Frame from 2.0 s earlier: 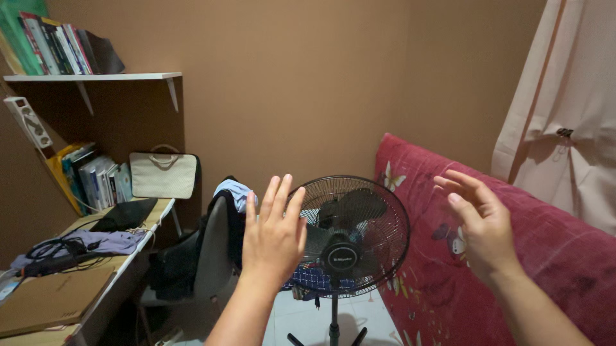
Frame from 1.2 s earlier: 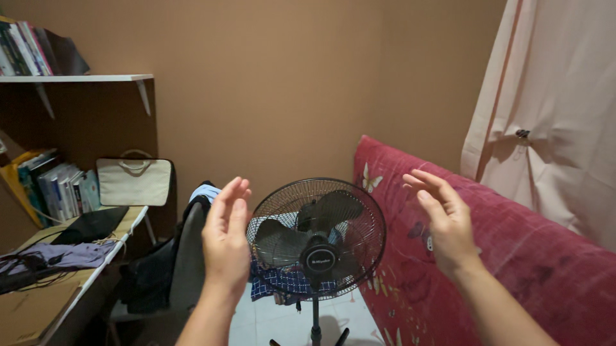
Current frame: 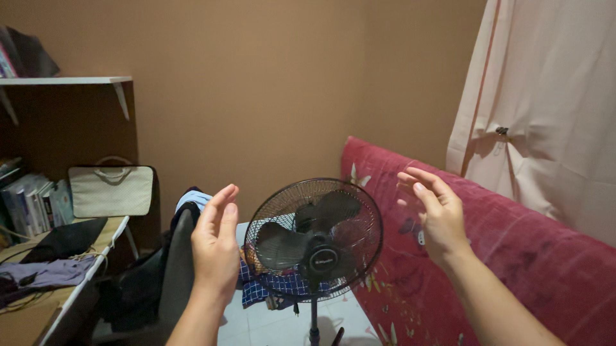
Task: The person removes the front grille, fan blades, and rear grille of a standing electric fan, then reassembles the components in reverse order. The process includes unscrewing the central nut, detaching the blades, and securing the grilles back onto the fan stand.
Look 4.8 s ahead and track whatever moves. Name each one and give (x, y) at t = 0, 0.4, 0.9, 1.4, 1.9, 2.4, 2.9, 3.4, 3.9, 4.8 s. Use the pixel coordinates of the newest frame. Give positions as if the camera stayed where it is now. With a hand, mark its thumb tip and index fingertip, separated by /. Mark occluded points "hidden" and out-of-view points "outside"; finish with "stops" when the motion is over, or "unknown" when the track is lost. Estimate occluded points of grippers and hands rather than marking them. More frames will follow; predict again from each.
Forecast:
black wire front fan grille: (319, 248) (319, 248) (319, 248) (319, 248) (316, 243) (318, 241) (319, 240) stops
thin black grille retaining ring: (314, 238) (314, 238) (314, 238) (314, 238) (315, 234) (318, 231) (319, 230) stops
left hand: (232, 205)/(234, 188) (249, 203)/(249, 189) (275, 195)/(264, 186) (287, 206)/(262, 194) (285, 212)/(261, 198) (286, 210)/(259, 198) (284, 210)/(258, 199) (288, 208)/(259, 197) (292, 206)/(262, 194) (279, 215)/(259, 224)
right hand: (418, 185)/(409, 171) (389, 190)/(382, 180) (381, 186)/(378, 177) (370, 192)/(365, 192) (368, 188)/(369, 198) (370, 184)/(373, 195) (367, 178)/(369, 190) (347, 172)/(357, 184) (356, 171)/(361, 180) (355, 175)/(360, 184)

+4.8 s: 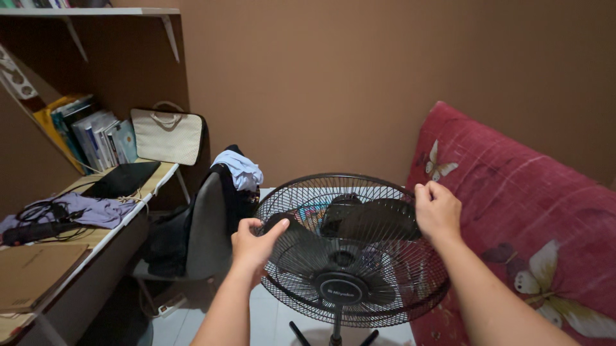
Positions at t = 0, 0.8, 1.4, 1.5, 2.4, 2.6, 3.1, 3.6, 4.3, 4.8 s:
black wire front fan grille: (344, 263) (341, 269) (343, 274) (344, 275) (342, 275) (342, 276) (343, 270) (343, 263) (344, 260) (348, 257)
thin black grille retaining ring: (350, 246) (349, 252) (348, 257) (349, 259) (348, 261) (349, 262) (350, 260) (351, 254) stops
left hand: (286, 225)/(262, 227) (284, 224)/(257, 228) (287, 232)/(259, 235) (288, 233)/(260, 236) (287, 235)/(259, 239) (286, 235)/(260, 240) (285, 235)/(257, 239) (286, 236)/(259, 242) (287, 227)/(273, 235) (292, 227)/(272, 248)
right hand: (420, 184)/(427, 200) (422, 193)/(430, 209) (421, 205)/(430, 217) (427, 206)/(433, 218) (373, 192)/(392, 201) (379, 190)/(395, 204) (354, 208)/(386, 203) (329, 194)/(357, 190) (337, 202)/(355, 189) (301, 212)/(326, 191)

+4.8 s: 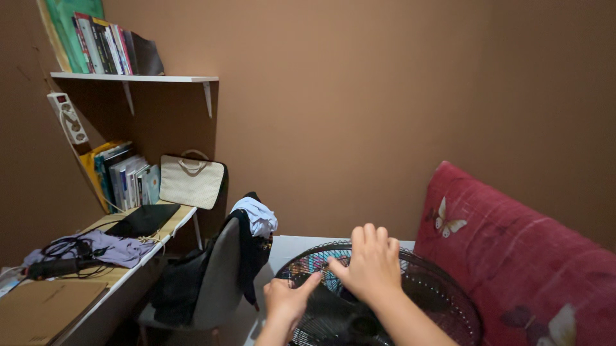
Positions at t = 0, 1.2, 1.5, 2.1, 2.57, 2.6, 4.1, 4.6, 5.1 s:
black wire front fan grille: (372, 310) (374, 325) (371, 326) (368, 329) (333, 337) (330, 336) (169, 321) (96, 279) (130, 182)
thin black grille retaining ring: (378, 305) (378, 318) (374, 319) (368, 321) (333, 331) (330, 330) (172, 304) (97, 260) (127, 185)
left hand: (319, 276)/(297, 297) (329, 281)/(303, 296) (330, 280)/(301, 297) (316, 278)/(290, 294) (324, 315)/(298, 314) (324, 320)/(299, 317) (84, 236)/(138, 267) (11, 246)/(48, 241) outside
right hand: (332, 261)/(356, 242) (312, 260)/(333, 246) (317, 252)/(333, 248) (428, 266)/(442, 276) (394, 289)/(410, 285) (391, 290)/(404, 286) (180, 337)/(202, 309) (136, 334)/(146, 309) (276, 211)/(279, 215)

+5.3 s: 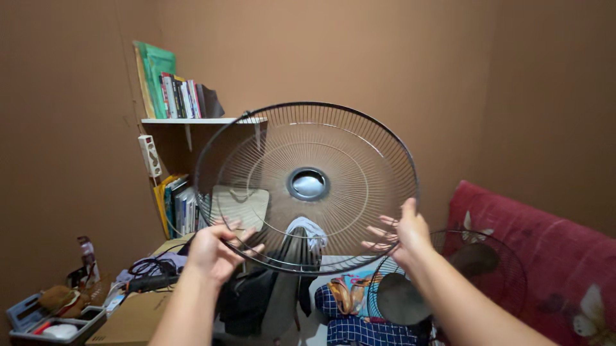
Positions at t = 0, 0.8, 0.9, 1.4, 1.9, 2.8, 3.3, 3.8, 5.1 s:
black wire front fan grille: (307, 185) (345, 196) (350, 199) (359, 201) (370, 201) (366, 208) (367, 215) (371, 216) (303, 282)
thin black grille retaining ring: (307, 187) (348, 200) (352, 201) (363, 204) (373, 202) (368, 209) (369, 217) (372, 217) (311, 281)
left hand: (232, 229)/(237, 217) (244, 227)/(261, 231) (244, 227)/(261, 229) (245, 223)/(273, 227) (256, 224)/(281, 226) (266, 209)/(273, 210) (266, 204)/(275, 208) (271, 196)/(279, 200) (265, 205)/(260, 205)
right hand: (412, 200)/(400, 206) (475, 194)/(450, 204) (482, 189)/(451, 205) (490, 188)/(459, 204) (499, 176)/(463, 191) (467, 182)/(452, 193) (470, 171)/(441, 190) (469, 177)/(444, 194) (338, 193)/(330, 202)

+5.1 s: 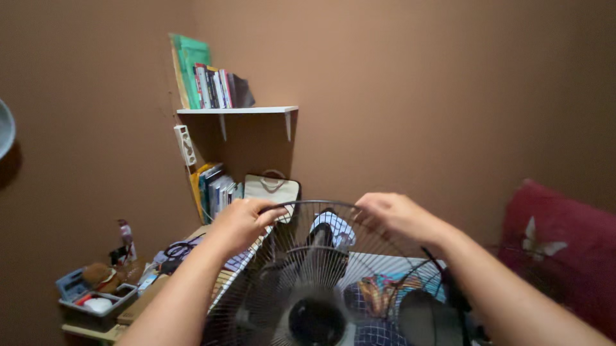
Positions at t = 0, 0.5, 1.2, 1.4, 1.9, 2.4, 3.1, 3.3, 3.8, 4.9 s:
black wire front fan grille: (320, 308) (259, 320) (250, 320) (261, 322) (286, 287) (309, 273) (319, 261) (324, 259) (325, 248) (236, 227)
thin black grille retaining ring: (329, 308) (273, 320) (265, 319) (274, 319) (293, 288) (318, 274) (327, 260) (332, 258) (336, 248) (341, 210)
left hand: (281, 215)/(278, 213) (229, 224)/(225, 225) (216, 213)/(217, 210) (221, 215)/(217, 214) (211, 204)/(222, 206) (225, 184)/(240, 196) (216, 180)/(238, 191) (225, 179)/(245, 192) (221, 185)/(243, 192) (106, 270)/(123, 265)
right hand: (369, 204)/(361, 213) (304, 217)/(306, 236) (295, 201)/(305, 226) (295, 200)/(301, 213) (345, 195)/(347, 195) (357, 176)/(369, 177) (385, 166)/(385, 164) (390, 164)/(391, 162) (386, 157)/(394, 160) (368, 148)/(376, 159)

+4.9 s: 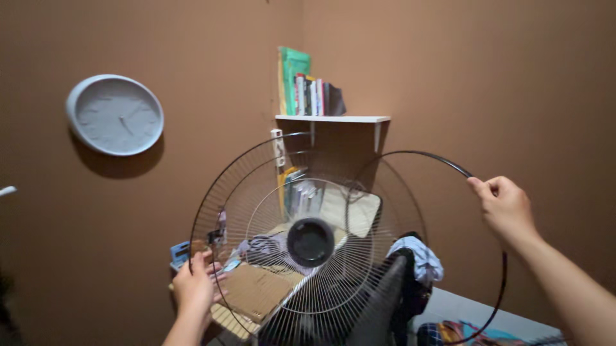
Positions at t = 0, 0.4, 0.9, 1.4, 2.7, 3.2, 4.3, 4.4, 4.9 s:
black wire front fan grille: (309, 241) (258, 256) (251, 269) (246, 277) (248, 274) (249, 278) (232, 263) stops
thin black grille retaining ring: (426, 250) (356, 187) (288, 165) (269, 175) (254, 258) (251, 278) (233, 262) stops
left hand: (198, 256)/(211, 254) (184, 282)/(197, 292) (209, 281)/(216, 292) (209, 283)/(217, 293) (202, 281)/(206, 279) (200, 280)/(194, 278) (244, 219)/(245, 215) (248, 219)/(249, 215) (269, 224)/(274, 221)
right hand: (474, 182)/(483, 197) (423, 155)/(432, 159) (376, 153)/(379, 153) (356, 171)/(355, 171) (317, 263)/(317, 264) (307, 294)/(311, 297) (344, 226)/(348, 221) (350, 227)/(353, 223) (364, 237)/(367, 232)

